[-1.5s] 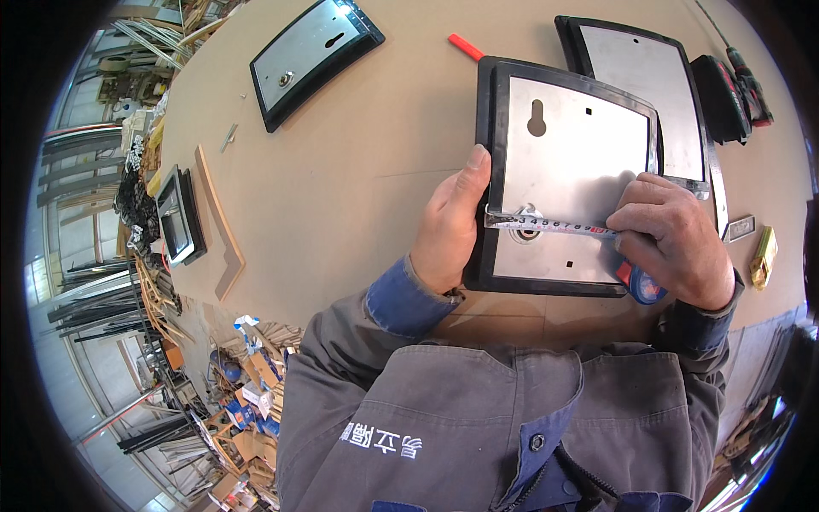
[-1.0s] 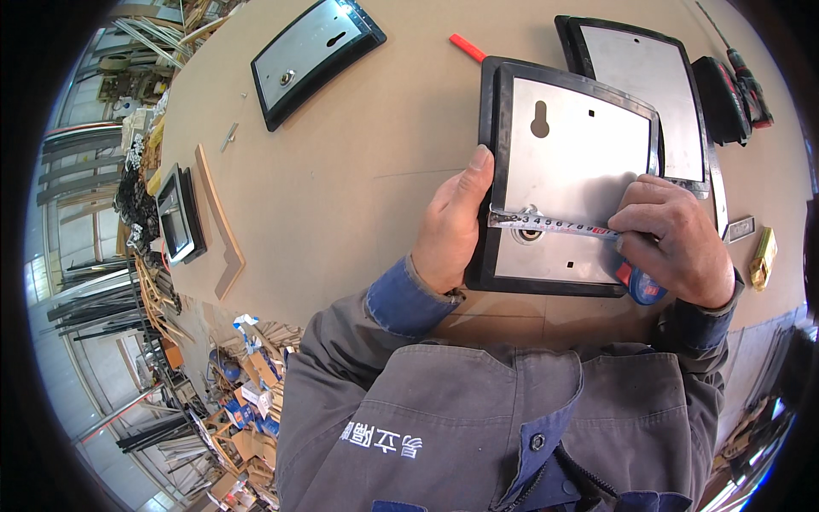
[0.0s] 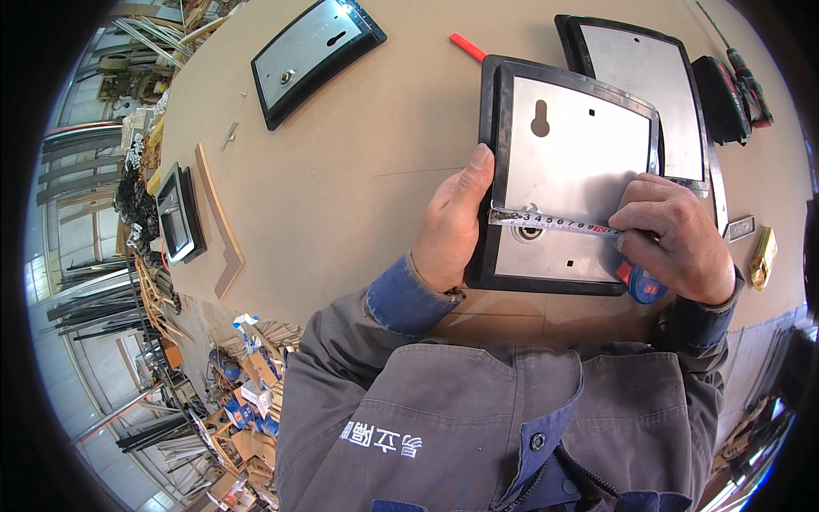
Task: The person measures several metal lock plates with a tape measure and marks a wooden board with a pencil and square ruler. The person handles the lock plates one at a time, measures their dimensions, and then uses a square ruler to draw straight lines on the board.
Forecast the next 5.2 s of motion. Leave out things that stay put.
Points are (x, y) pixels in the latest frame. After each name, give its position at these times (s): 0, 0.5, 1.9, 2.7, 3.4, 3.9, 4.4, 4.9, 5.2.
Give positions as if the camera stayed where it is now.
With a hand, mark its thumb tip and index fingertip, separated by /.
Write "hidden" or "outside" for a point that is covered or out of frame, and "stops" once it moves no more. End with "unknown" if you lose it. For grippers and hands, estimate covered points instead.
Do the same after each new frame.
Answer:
metal lock plate with black frame and keyhole slot: (572, 180) (571, 180) (573, 180) (571, 180) (452, 116) (432, 122) stops
blue and red tape measure: (645, 283) (645, 283) hidden (643, 283) (728, 239) (715, 185) stops
left hand: (475, 141)/(532, 161) (477, 142)/(533, 160) (476, 143)/(531, 161) (478, 147)/(528, 160) (332, 119)/(381, 107) (332, 118)/(370, 106) stops

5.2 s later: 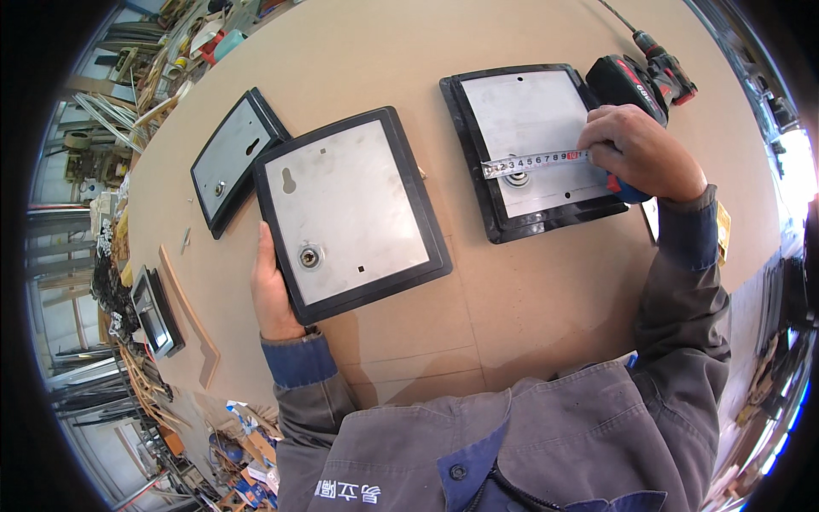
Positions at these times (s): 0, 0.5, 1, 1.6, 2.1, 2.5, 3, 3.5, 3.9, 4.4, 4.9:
metal lock plate with black frame and keyhole slot: (347, 211) (349, 210) (348, 212) (348, 211) (349, 212) (332, 222) (346, 216) (343, 214) (322, 222) (259, 189) (223, 173)
blue and red tape measure: (630, 189) (630, 190) (629, 190) (630, 192) (630, 191) (627, 190) (628, 191) (627, 189) (637, 209) (610, 288) (572, 218)
left hand: (258, 226)/(292, 207) (258, 228)/(291, 208) (259, 228)/(290, 207) (258, 228)/(289, 208) (258, 230)/(289, 208) (267, 223)/(300, 208) (265, 224)/(300, 210) (266, 225)/(300, 212) (271, 218)/(312, 212) (231, 217)/(264, 191) (203, 209)/(221, 185)
right hand: (595, 151)/(586, 144) (596, 152)/(583, 143) (596, 153)/(583, 144) (597, 155)/(583, 146) (596, 153)/(584, 145) (603, 150)/(597, 144) (598, 152)/(590, 146) (597, 152)/(593, 147) (614, 170)/(607, 159) (587, 246)/(576, 250) (549, 169)/(540, 176)

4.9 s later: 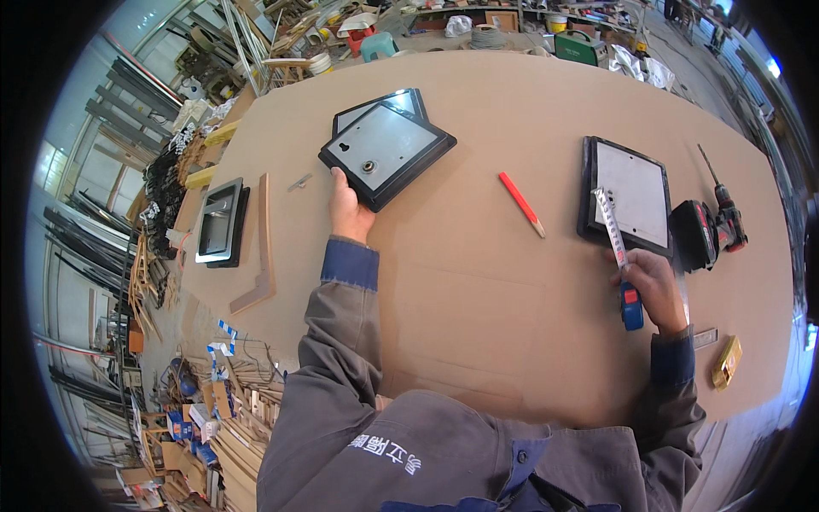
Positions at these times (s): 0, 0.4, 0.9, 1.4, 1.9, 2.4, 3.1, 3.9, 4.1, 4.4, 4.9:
metal lock plate with black frame and keyhole slot: (385, 151) (373, 146) (350, 159) stops
blue and red tape measure: (631, 307) (627, 292) (619, 300) (651, 322) stops
red carpenter pencil: (521, 204) (521, 204) (521, 204) (521, 204) (526, 203) (521, 243) (640, 396) (738, 383) (743, 330) (730, 341) (701, 361)
gold cigarette pack: (726, 362) (726, 362) (726, 362) (726, 362) (726, 362) (726, 362) (726, 362) (726, 362) (722, 347) (707, 356) (680, 397)
left hand: (333, 168)/(356, 159) (322, 164)/(345, 157) (287, 166)/(284, 173) (498, 215)/(511, 190) (515, 215)/(519, 191) (519, 248)/(516, 232) (617, 404)/(622, 384) (663, 367)/(674, 353) (678, 399)/(689, 379) (689, 422)/(698, 387) (672, 414)/(690, 381)
right hand: (625, 269)/(617, 273) (617, 252)/(609, 258) (618, 254)/(610, 255) (656, 270)/(654, 262) (652, 289)/(647, 282) (576, 351)/(579, 331) (661, 370)/(670, 345) (745, 367)/(740, 361) (736, 328)/(740, 323) (706, 344)/(713, 334) (693, 366)/(694, 360)

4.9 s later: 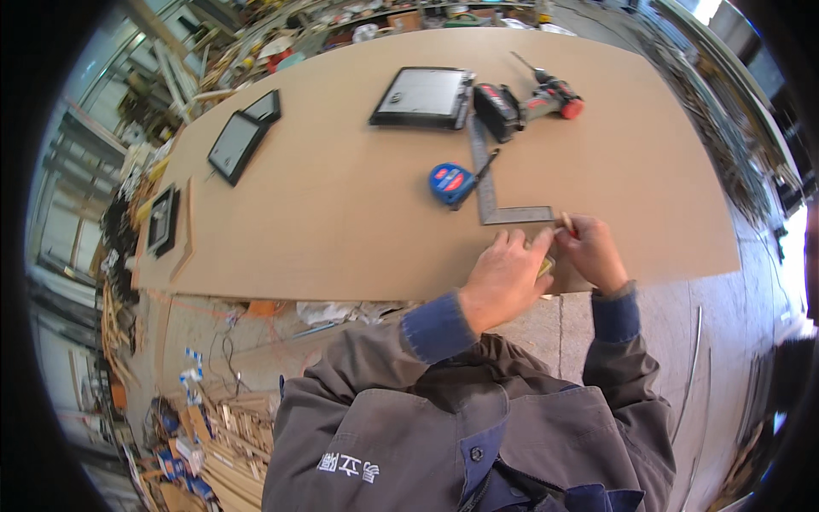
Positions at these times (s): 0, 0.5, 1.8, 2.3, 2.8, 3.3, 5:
red carpenter pencil: (568, 227) (531, 204) (551, 214) (545, 224) hidden hidden (297, 254)
gold cigarette pack: (545, 264) (372, 443) (375, 419) hidden hidden hidden hidden
steel L-shaped square ruler: (485, 183) (485, 183) (485, 183) (491, 192) (494, 218) (450, 216) (271, 344)
left hand: (539, 282)/(542, 238) (384, 421)/(388, 415) (385, 398)/(385, 401) (420, 417)/(421, 416) (403, 405)/(401, 398) (398, 394)/(398, 383) (291, 334)/(299, 325)
right hand: (557, 233)/(559, 228) (531, 222)/(521, 199) (550, 230)/(541, 212) (542, 241)/(533, 221) (564, 273)/(559, 251) (593, 334)/(585, 278) (283, 271)/(288, 280)

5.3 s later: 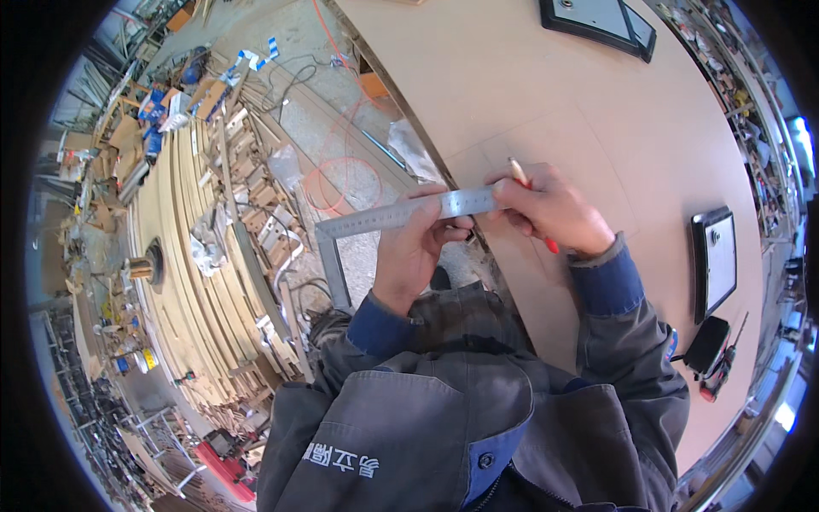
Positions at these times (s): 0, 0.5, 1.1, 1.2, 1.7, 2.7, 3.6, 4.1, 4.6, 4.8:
red carpenter pencil: (535, 207) (569, 182) (572, 189) (582, 190) (583, 175) (602, 163) (591, 163) (585, 160) (580, 160) (566, 152)
left hand: (426, 202)/(441, 187) (419, 181)/(421, 168) stops
right hand: (501, 185)/(491, 194) (562, 135)/(540, 145) (569, 145)/(551, 126) (576, 143)/(555, 122) (588, 145)/(562, 115) (588, 135)/(549, 143) (557, 149)/(541, 146) (557, 145)/(539, 140) (548, 151)/(536, 149) (529, 151)/(521, 147)

